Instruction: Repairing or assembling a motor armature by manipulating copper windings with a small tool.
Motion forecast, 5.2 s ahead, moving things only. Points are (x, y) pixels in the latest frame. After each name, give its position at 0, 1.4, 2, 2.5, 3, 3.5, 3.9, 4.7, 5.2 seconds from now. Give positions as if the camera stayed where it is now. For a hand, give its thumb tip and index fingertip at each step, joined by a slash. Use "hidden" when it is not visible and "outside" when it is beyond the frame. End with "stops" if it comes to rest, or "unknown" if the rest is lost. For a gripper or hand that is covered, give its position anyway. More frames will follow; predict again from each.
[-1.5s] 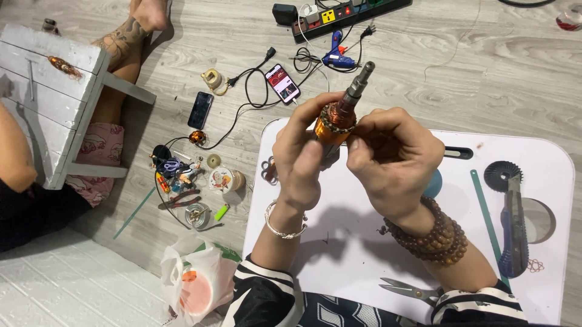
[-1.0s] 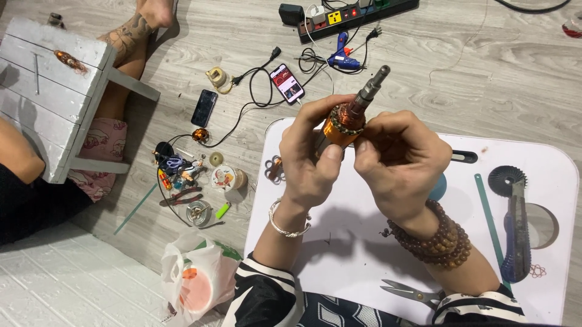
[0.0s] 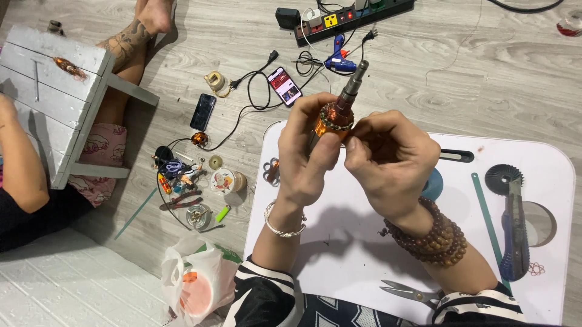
copper-wound motor armature with steel shaft: (336, 119) (342, 116) (337, 124) (336, 127) (333, 132) (330, 136) (338, 130) (338, 122) (335, 127)
left hand: (333, 136)/(335, 99) (337, 143)/(342, 89) (332, 152)/(339, 99) (332, 157)/(337, 103) (332, 164)/(336, 109) (341, 162)/(337, 115) (333, 156)/(339, 110) (335, 155)/(339, 99) (330, 156)/(335, 105)
right hand: (349, 144)/(357, 132) (357, 145)/(363, 138) (352, 148)/(362, 141) (352, 149)/(359, 141) (349, 152)/(356, 141) (349, 158)/(357, 143) (352, 153)/(361, 137) stops

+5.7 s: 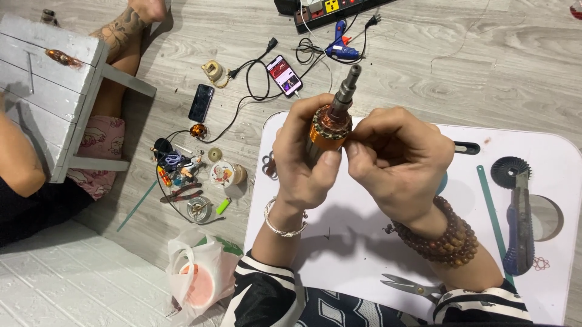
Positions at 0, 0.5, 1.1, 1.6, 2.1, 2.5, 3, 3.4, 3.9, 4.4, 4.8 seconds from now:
copper-wound motor armature with steel shaft: (331, 125) (332, 126) (339, 114) (333, 119) (334, 119) (333, 122) (344, 112) (336, 117) stops
left hand: (336, 154)/(334, 101) (338, 159)/(339, 103) (321, 127)/(340, 84) (330, 147)/(333, 94) (334, 153)/(334, 95) (345, 151)/(339, 96) (331, 128)/(333, 86) (325, 151)/(338, 92) (328, 152)/(337, 93) (333, 149)/(335, 96) (338, 149)/(334, 94)
right hand: (350, 147)/(358, 138) (351, 148)/(360, 135) (354, 138)/(362, 129) (352, 141)/(359, 134) (352, 142)/(360, 133) (353, 144)/(359, 134) (358, 138)/(366, 126) (352, 142)/(360, 131) (353, 145)/(360, 134) stops

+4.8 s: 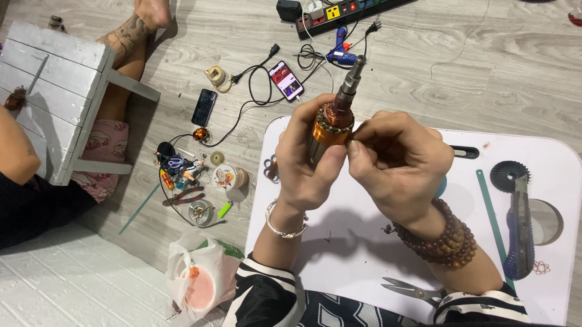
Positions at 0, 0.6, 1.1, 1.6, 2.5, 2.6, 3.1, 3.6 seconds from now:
copper-wound motor armature with steel shaft: (334, 122) (334, 118) (341, 117) (333, 122) (329, 132) stops
left hand: (338, 152)/(335, 98) (331, 142)/(332, 96) (324, 132)/(340, 90) (329, 151)/(333, 98) (333, 163)/(330, 107) (332, 164)/(331, 107) (338, 164)/(332, 107) (327, 155)/(334, 106)

